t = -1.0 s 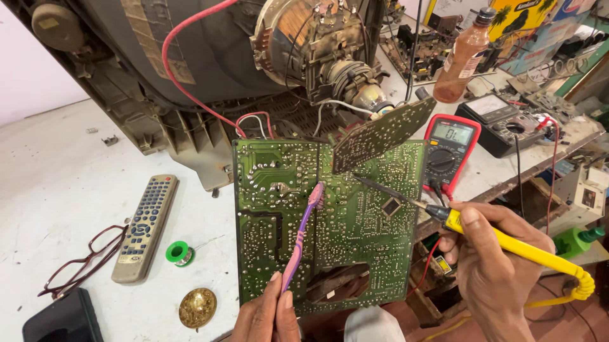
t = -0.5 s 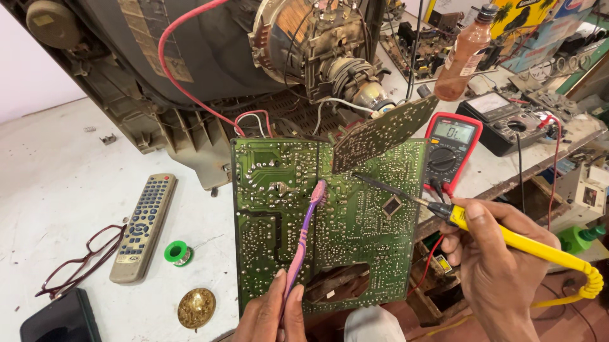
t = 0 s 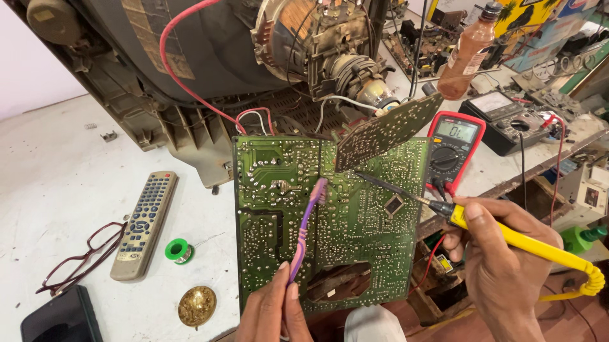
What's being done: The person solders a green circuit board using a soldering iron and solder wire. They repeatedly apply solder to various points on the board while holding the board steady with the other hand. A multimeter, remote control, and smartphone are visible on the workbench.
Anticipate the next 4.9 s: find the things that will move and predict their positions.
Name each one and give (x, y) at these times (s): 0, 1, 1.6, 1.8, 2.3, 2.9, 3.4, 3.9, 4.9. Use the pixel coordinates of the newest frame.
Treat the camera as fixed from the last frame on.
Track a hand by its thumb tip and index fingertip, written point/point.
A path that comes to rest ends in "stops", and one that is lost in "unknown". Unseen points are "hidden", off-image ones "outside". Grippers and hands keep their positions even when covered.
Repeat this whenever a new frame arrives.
pink and purple toothbrush: (303, 234) (335, 222) (333, 222) (337, 223) (355, 227) (327, 234) (323, 234) (324, 233) (310, 236)
yellow soldering iron: (462, 217) (463, 215) (465, 215) (466, 215) (530, 214) (478, 212) (468, 210) (466, 206) (477, 207)
left hand: (289, 286)/(282, 265) (335, 275)/(325, 248) (332, 268)/(319, 241) (338, 274)/(329, 239) (348, 287)/(344, 245) (323, 293)/(313, 258) (319, 290)/(309, 257) (321, 288)/(311, 255) (307, 295)/(296, 265)
right hand: (474, 206)/(460, 203) (476, 205)/(461, 201) (479, 204)/(465, 202) (479, 205)/(467, 203) (557, 203)/(529, 210) (499, 201)/(483, 200) (486, 199)/(470, 197) (485, 196)/(463, 194) (496, 194)/(474, 193)

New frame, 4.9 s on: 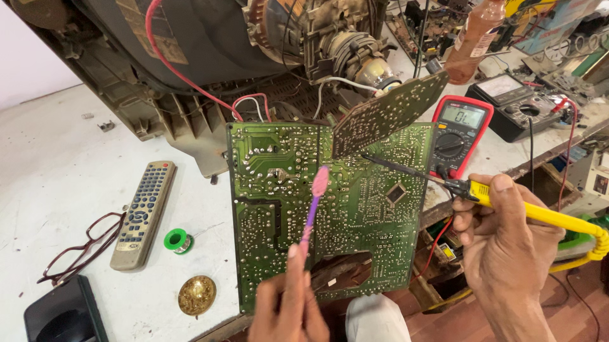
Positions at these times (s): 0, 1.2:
left hand: (307, 283)/(296, 253) (188, 245)/(173, 223)

